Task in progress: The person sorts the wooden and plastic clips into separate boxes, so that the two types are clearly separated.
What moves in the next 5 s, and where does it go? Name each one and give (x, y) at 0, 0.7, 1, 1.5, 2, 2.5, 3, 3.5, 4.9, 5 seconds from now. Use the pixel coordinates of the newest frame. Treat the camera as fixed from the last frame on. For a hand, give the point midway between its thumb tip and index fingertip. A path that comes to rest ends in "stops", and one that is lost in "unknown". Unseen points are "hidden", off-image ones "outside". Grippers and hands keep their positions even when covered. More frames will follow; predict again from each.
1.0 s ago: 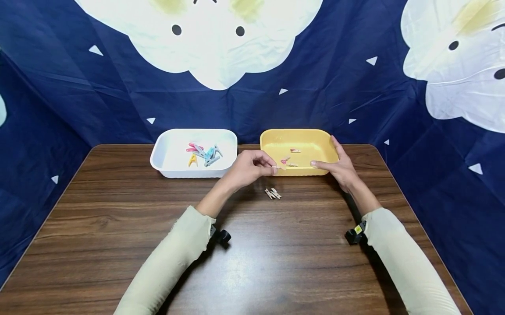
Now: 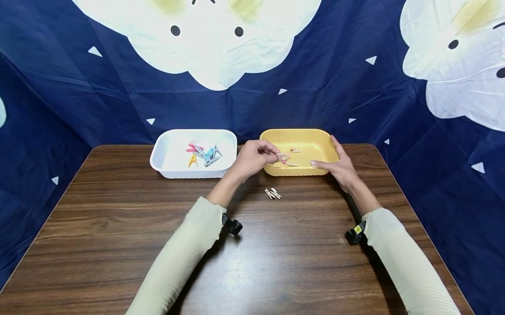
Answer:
small wooden clip with orange decoration: (285, 157) (288, 148) (290, 145) (291, 141) (287, 139) (284, 152) stops
left hand: (274, 157) (277, 150) (281, 147) (281, 143) (279, 140) (279, 140) (280, 146) (281, 150) (270, 177) (270, 178)

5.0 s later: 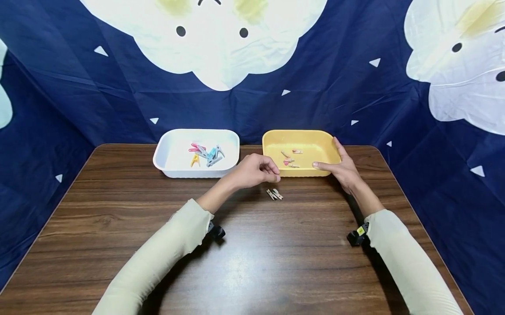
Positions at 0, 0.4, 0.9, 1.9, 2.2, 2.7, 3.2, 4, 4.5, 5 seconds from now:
small pale wooden clip: (271, 194) (271, 194) (271, 194) (272, 194) (272, 193) (275, 189) (282, 183) (294, 167) (294, 161) (293, 152)
left hand: (272, 178) (268, 186) (264, 191) (262, 196) (262, 195) (264, 192) (271, 184) (283, 169) (283, 163) (282, 154)

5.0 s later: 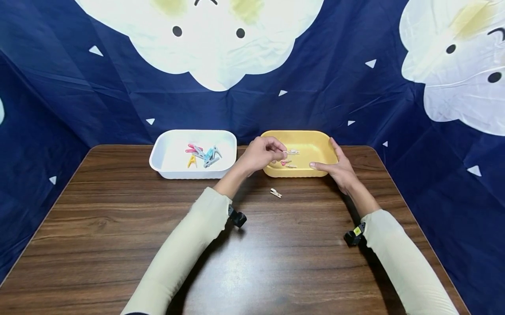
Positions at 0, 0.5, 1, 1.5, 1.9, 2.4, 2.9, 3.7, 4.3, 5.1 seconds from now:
small pale wooden clip: (290, 152) (288, 145) (286, 141) (282, 150) (278, 157) (274, 165) stops
left hand: (279, 154) (278, 147) (276, 144) (275, 148) (276, 153) (277, 158) (272, 172) (266, 190) (264, 195) (267, 197)

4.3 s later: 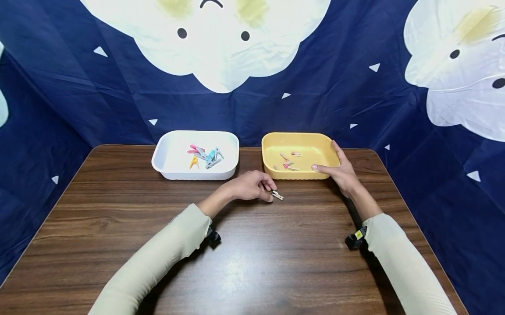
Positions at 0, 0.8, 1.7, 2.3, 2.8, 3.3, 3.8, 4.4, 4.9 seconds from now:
small pale wooden clip: (278, 195) (278, 197) (282, 196) (291, 197) (297, 186) (298, 173) (299, 163) (298, 156) (296, 152)
left hand: (266, 197) (269, 198) (272, 198) (280, 199) (285, 189) (287, 175) (289, 164) (288, 156) (287, 153)

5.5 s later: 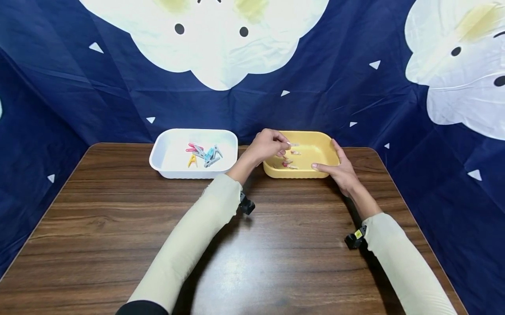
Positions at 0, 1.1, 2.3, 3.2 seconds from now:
small pale wooden clip: (294, 144) (299, 164) stops
left hand: (284, 146) (280, 144) (261, 147) (251, 147)

